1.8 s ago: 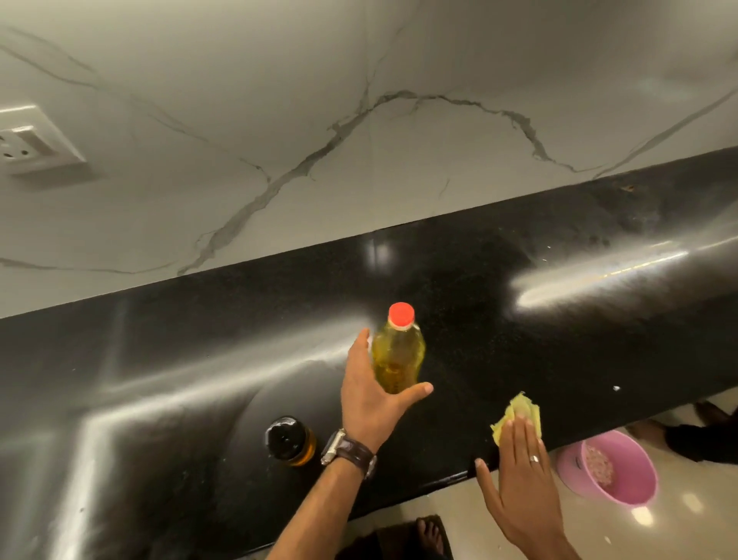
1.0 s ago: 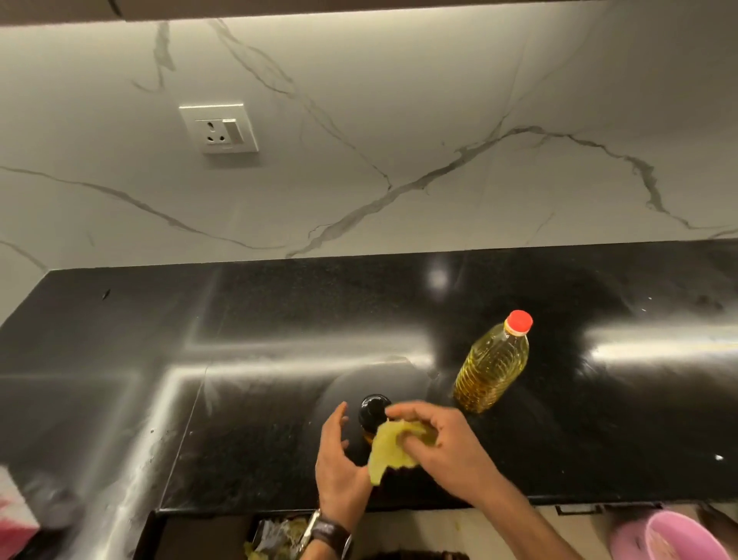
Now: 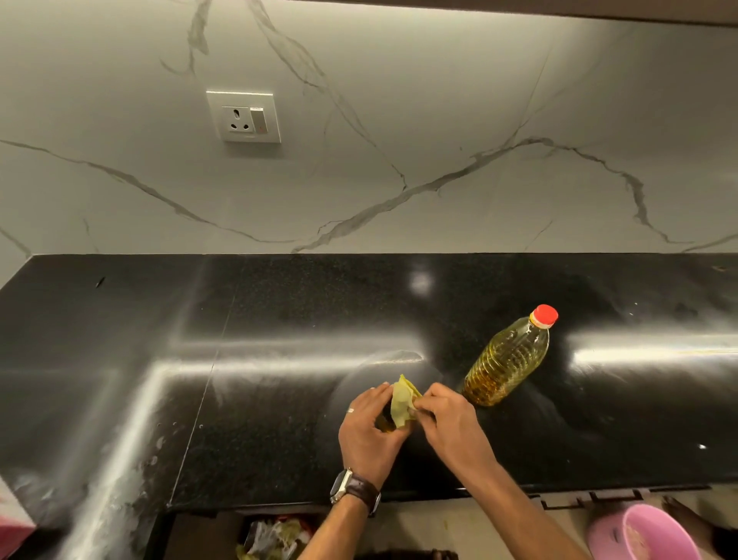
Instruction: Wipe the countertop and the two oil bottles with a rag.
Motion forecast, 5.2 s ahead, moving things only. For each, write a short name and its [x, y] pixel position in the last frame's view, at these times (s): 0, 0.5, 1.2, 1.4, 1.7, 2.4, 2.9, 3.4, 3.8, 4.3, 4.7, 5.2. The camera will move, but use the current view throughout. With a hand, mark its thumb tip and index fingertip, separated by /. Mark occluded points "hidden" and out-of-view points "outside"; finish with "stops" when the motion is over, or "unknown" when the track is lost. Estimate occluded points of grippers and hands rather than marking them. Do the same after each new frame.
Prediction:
yellow rag: [404, 401] [425, 399] [411, 396] [399, 397] [382, 399] [407, 412] [445, 413] [403, 381] [410, 385] [409, 386] [389, 391] [425, 419]
left hand: [413, 419]/[395, 387] [414, 418]/[393, 386] [413, 415]/[393, 384] [412, 415]/[388, 388] [393, 413]/[371, 380] [414, 423]/[395, 387] [414, 416]/[400, 381] [410, 413]/[403, 378] [416, 412]/[396, 373] [412, 412]/[385, 361] [409, 413]/[380, 354] [410, 412]/[397, 370]
right hand: [412, 409]/[408, 404] [427, 399]/[418, 378] [407, 383]/[408, 396] [384, 394]/[395, 395] [404, 436]/[388, 428] [423, 419]/[422, 408] [457, 414]/[460, 395] [419, 409]/[411, 374] [423, 413]/[419, 380] [428, 404]/[404, 377] [423, 401]/[394, 385] [418, 454]/[423, 405]

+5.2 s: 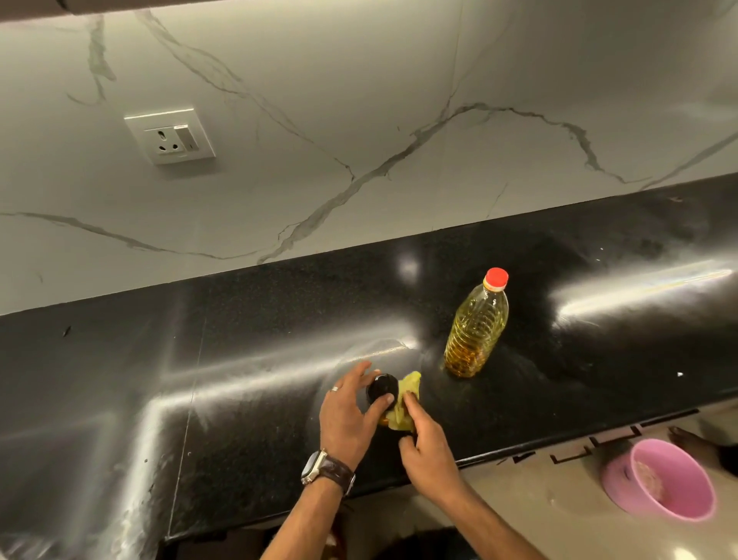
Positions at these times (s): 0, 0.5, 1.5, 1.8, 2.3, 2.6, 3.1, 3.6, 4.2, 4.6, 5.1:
yellow rag: [405, 402] [402, 410] [399, 402] [388, 370] [363, 400] [399, 402] [390, 418] [379, 367] [362, 395] [394, 402] [394, 410]
left hand: [388, 398]/[369, 360] [389, 399]/[370, 366] [388, 398]/[370, 366] [388, 398]/[372, 369] [388, 396]/[371, 372] [387, 395]/[372, 372] [389, 395]/[373, 373] [384, 399]/[370, 368] [387, 394]/[339, 345] [385, 395]/[343, 347] [391, 395]/[363, 351]
right hand: [403, 438]/[401, 388] [390, 438]/[394, 394] [409, 368]/[384, 385] [406, 344]/[369, 373] [394, 336]/[358, 387] [421, 358]/[387, 379] [418, 376]/[366, 397] [388, 355]/[363, 366] [340, 333]/[360, 397] [402, 370]/[381, 386] [412, 361]/[373, 399]

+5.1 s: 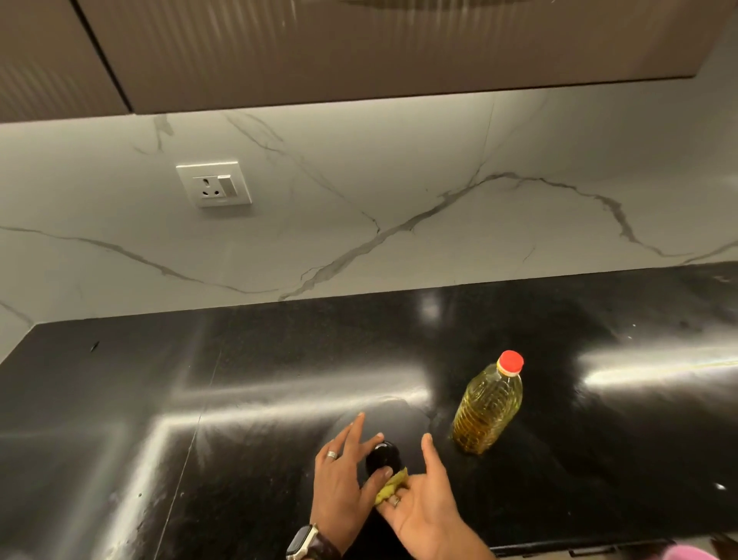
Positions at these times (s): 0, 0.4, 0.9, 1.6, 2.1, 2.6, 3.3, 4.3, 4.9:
yellow rag: [391, 486] [384, 491] [394, 474] [390, 491] [385, 491] [480, 502] [534, 375] [505, 432] [518, 370]
left hand: [389, 468]/[366, 416] [387, 465]/[364, 416] [387, 465]/[369, 422] [388, 468]/[367, 421] [386, 471]/[366, 423] [396, 467]/[378, 411] [511, 377]/[519, 341] [514, 378]/[514, 341] [511, 378]/[509, 343]
right hand: [416, 434]/[371, 468] [411, 451]/[360, 475] [395, 423]/[376, 440] [418, 444]/[384, 464] [416, 451]/[370, 490] [486, 512]/[478, 500] [527, 400]/[525, 367] [500, 444]/[499, 423] [520, 378]/[517, 361]

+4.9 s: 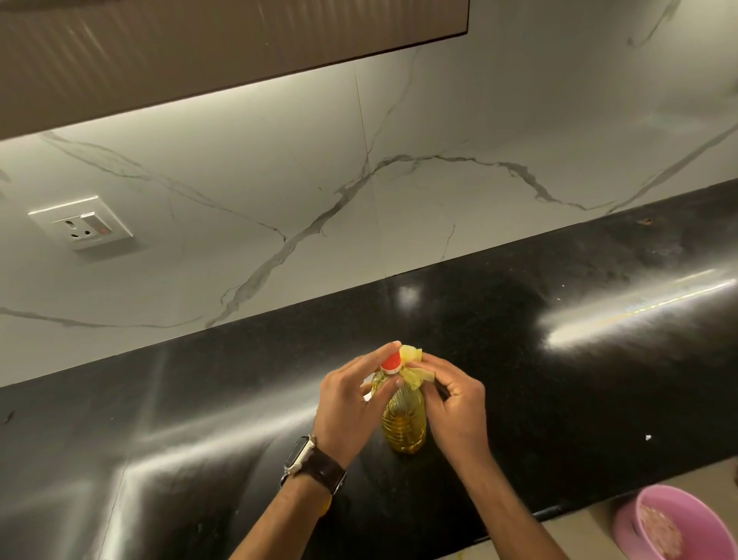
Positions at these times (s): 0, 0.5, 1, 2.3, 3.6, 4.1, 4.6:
yellow rag: [413, 367] [429, 428] [422, 374] [429, 380] [425, 405] [411, 380] [407, 371]
right hand: [416, 375]/[411, 358] [432, 432]/[426, 427] [420, 387]/[415, 370] [424, 386]/[419, 370] [428, 403]/[414, 385] [426, 386]/[411, 369] [419, 379]/[406, 361]

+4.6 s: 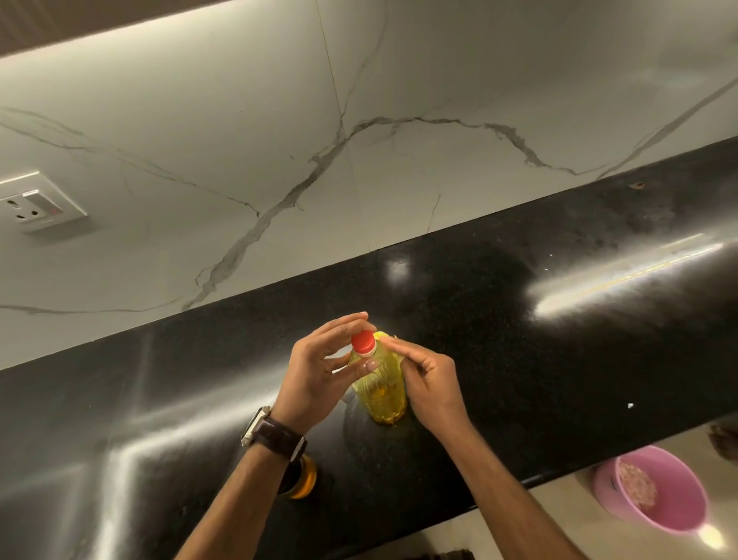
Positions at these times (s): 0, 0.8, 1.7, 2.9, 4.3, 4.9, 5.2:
yellow rag: [387, 351] [407, 376] [405, 380] [408, 414] [408, 386] [385, 422] [405, 376]
left hand: [374, 364]/[373, 328] [382, 370]/[368, 332] [373, 376]/[373, 340] stops
right hand: [400, 358]/[386, 341] [409, 368]/[405, 355] [399, 366]/[385, 366] [403, 436]/[396, 442] [409, 402]/[405, 403] [373, 427]/[368, 413] [378, 384]/[376, 379]

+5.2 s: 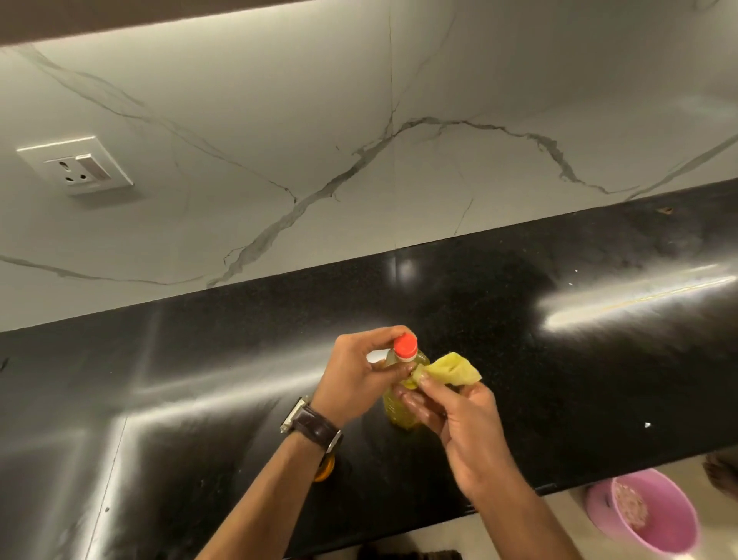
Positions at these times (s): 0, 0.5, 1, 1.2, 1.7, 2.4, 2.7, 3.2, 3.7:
yellow rag: [447, 372] [444, 349] [439, 382] [437, 393] [433, 417] [425, 357] [428, 368] [392, 366] [437, 337]
right hand: [420, 378]/[418, 372] [407, 353]/[400, 348] [387, 370]/[387, 372] [383, 363]/[388, 362] [430, 426]/[431, 424] [433, 365]/[430, 357] [427, 378]/[421, 364] [395, 379]/[381, 360] [431, 350]/[423, 343]

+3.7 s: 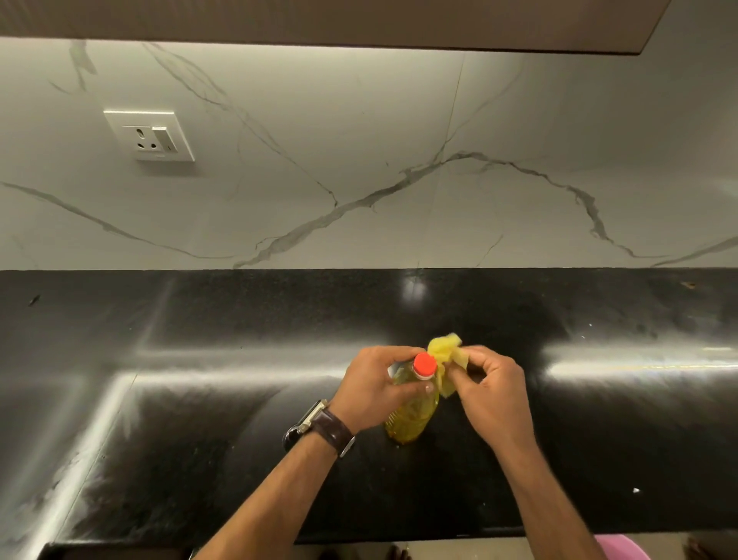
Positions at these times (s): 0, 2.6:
yellow rag: [446, 360] outside

